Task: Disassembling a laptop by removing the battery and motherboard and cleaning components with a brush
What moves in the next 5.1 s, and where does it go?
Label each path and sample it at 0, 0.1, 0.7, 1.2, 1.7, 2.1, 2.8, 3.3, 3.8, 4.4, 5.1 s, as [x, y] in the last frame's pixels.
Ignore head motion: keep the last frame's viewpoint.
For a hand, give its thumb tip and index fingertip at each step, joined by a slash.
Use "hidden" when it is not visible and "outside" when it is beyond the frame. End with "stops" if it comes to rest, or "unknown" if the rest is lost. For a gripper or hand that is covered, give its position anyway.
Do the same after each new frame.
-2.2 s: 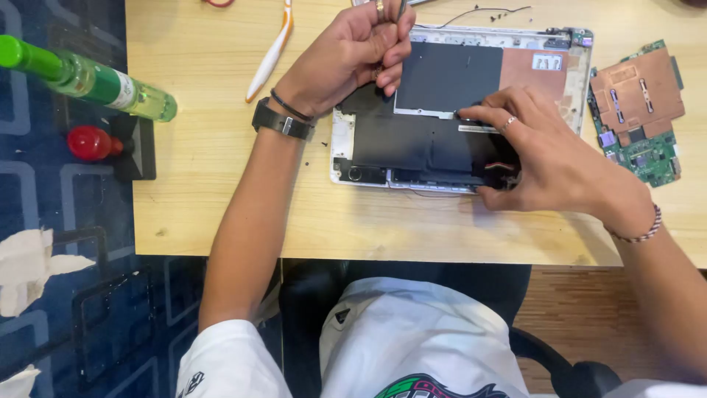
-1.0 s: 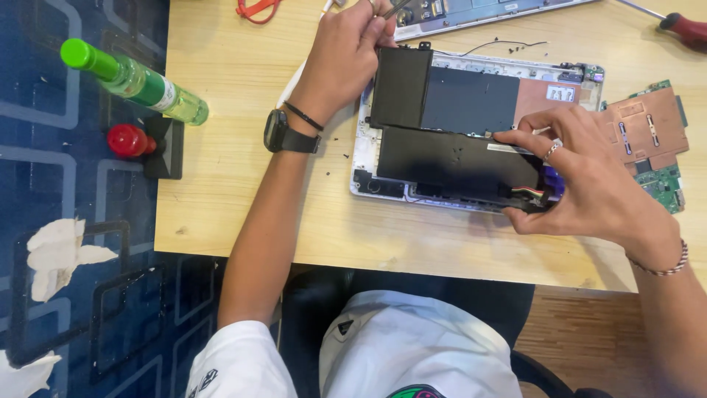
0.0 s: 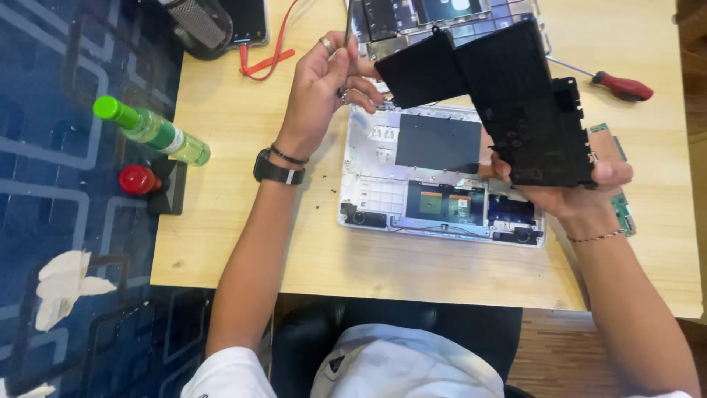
black L-shaped laptop battery: [499, 83] [516, 82] [523, 82] [583, 62] [593, 81] [644, 76] [477, 100] [457, 117] [465, 119] [455, 137] [404, 92]
screwdriver with red and black grip: [349, 17] outside [449, 126] [454, 158] [457, 116] [450, 73] hidden hidden hidden hidden hidden
left hand: [350, 47]/[355, 59] [354, 54]/[359, 67] [389, 130]/[388, 153] [408, 138]/[414, 142] [399, 116]/[412, 113] [398, 88]/[403, 88] [379, 77]/[382, 68] [379, 71]/[379, 74] [370, 56]/[436, 70] [410, 73]/[440, 79] [355, 42]/[356, 43]
right hand: [596, 169]/[523, 121] [604, 172]/[530, 125] [637, 167]/[525, 123] [610, 197]/[559, 145] [623, 182]/[576, 116] [661, 179]/[603, 129] [496, 194]/[555, 131] [485, 197]/[601, 135] [501, 196]/[612, 122] [499, 181]/[573, 119] [554, 133]/[611, 100]

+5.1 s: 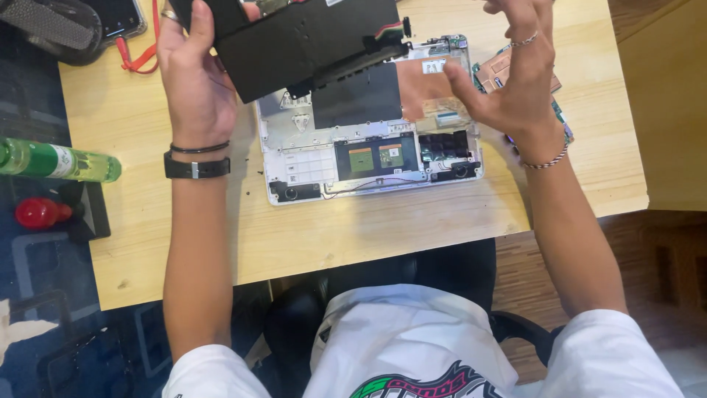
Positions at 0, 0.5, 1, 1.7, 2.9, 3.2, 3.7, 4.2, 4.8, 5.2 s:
black L-shaped laptop battery: [285, 46] [145, 25] [195, 36] [281, 77] [285, 76] [292, 89] [292, 97] [278, 88] [281, 91] [283, 87]
white and orange toothbrush: [192, 88] [192, 88] [260, 38] outside [387, 11] [380, 33] [370, 46] [438, 62] [407, 119] [405, 111]
left hand: [200, 0]/[210, 1] [59, 16]/[80, 6] outside/[111, 5] [192, 15]/[215, 10] [376, 121]/[363, 75] [380, 110]/[375, 104] [367, 108]/[368, 99] [347, 99]/[349, 99] [342, 91]/[366, 101] [342, 89]/[360, 99]
right hand: [450, 54]/outside [320, 94]/[308, 80] [211, 90]/[214, 99] outside [385, 65]/[386, 98] [379, 78]/[385, 116] [377, 82]/[376, 108] [450, 80]/[445, 57] [419, 129]/[406, 111] [414, 117]/[405, 101]

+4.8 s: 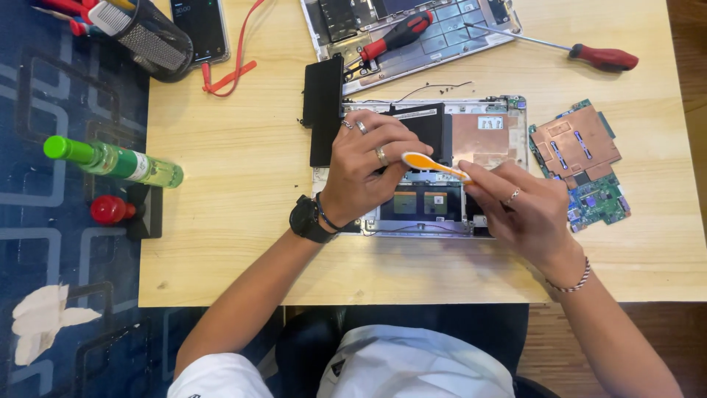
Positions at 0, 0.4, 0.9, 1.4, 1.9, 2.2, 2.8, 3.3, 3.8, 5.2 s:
black L-shaped laptop battery: [351, 135] [355, 132] [357, 130] [357, 133] [361, 133] [360, 132] [353, 134] [351, 135] [350, 135] [339, 151]
white and orange toothbrush: [470, 178] [470, 170] [512, 161] [521, 152] [504, 148] [482, 147] [481, 151] [499, 137] [487, 139] [485, 150]
left hand: [409, 142]/[430, 154] [410, 141]/[425, 153] [418, 145]/[426, 155] [422, 153]/[430, 168] [434, 163]/[434, 158] [433, 170]/[433, 167] [428, 174]/[432, 166] [428, 170]/[431, 166] [432, 162]/[430, 162] [429, 167]/[427, 177]
right hand: [474, 184]/[465, 166] [473, 173]/[466, 158] [519, 161]/[508, 147] [525, 139]/[519, 138] [501, 159]/[493, 159] [458, 167]/[474, 155] [461, 178]/[479, 156] [483, 158]/[494, 142] [471, 160]/[487, 148] [455, 185]/[482, 145]

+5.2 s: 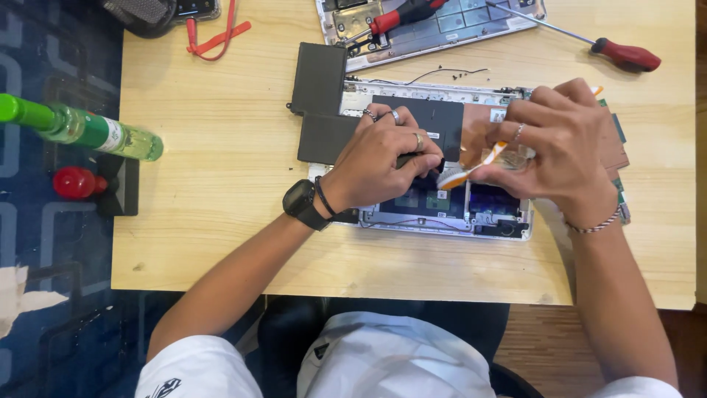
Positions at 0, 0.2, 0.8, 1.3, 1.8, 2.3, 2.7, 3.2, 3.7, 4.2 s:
white and orange toothbrush: [500, 147] [514, 129] [517, 135] [491, 138] [495, 144] [500, 130] [508, 125] [477, 144] [451, 192] [471, 162]
left hand: [439, 160]/[435, 170] [438, 160]/[436, 169] [437, 162]/[432, 172] [433, 165]/[434, 171] [434, 169]/[433, 173] [429, 166]/[428, 175] [429, 165]/[429, 177] [434, 169]/[422, 185] [435, 163]/[410, 180] [422, 186]/[439, 161]
right hand: [466, 182]/[496, 141] [480, 163]/[510, 134] [494, 170]/[518, 129] [473, 175]/[491, 135] [473, 184]/[490, 138] [482, 160]/[502, 124] [485, 166]/[497, 121] [456, 184]/[467, 133] [417, 188]/[424, 173] [423, 168]/[440, 161]

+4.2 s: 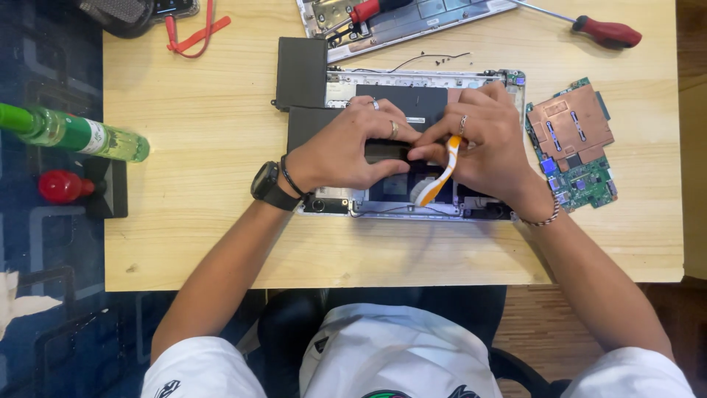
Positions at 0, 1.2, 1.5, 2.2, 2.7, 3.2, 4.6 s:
white and orange toothbrush: [454, 146] [474, 118] [478, 117] [468, 122] [479, 104] [464, 119] [492, 92]
left hand: [408, 173]/[424, 147] [411, 144]/[418, 147] [416, 148]/[416, 145] stops
right hand: [406, 155]/[423, 147] [446, 145]/[457, 115] [442, 142]/[467, 116] [433, 152]/[455, 125] [448, 130]/[464, 104] [430, 147]/[453, 118] [464, 111]/[477, 89]

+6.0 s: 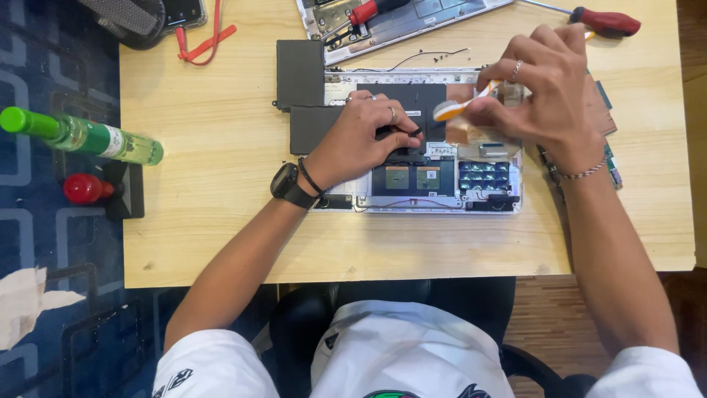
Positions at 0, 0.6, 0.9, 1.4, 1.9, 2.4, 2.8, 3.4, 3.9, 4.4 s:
white and orange toothbrush: [494, 85] [479, 89] [469, 93] [493, 91] [484, 114] [472, 129] [477, 121] [470, 126] [496, 104] [469, 130]
left hand: [419, 140]/[417, 140] [420, 140]/[416, 141] [421, 142]/[416, 139] [427, 151]/[423, 145] [432, 158]/[432, 156] [430, 154]/[432, 157] stops
right hand: [465, 103]/[480, 85] [453, 122]/[469, 86] [441, 127]/[451, 93] [463, 121]/[474, 92] [454, 142]/[468, 120] [440, 163]/[463, 142] [447, 156]/[470, 131] [439, 159]/[460, 133] [466, 135]/[483, 109] [441, 163]/[458, 137]

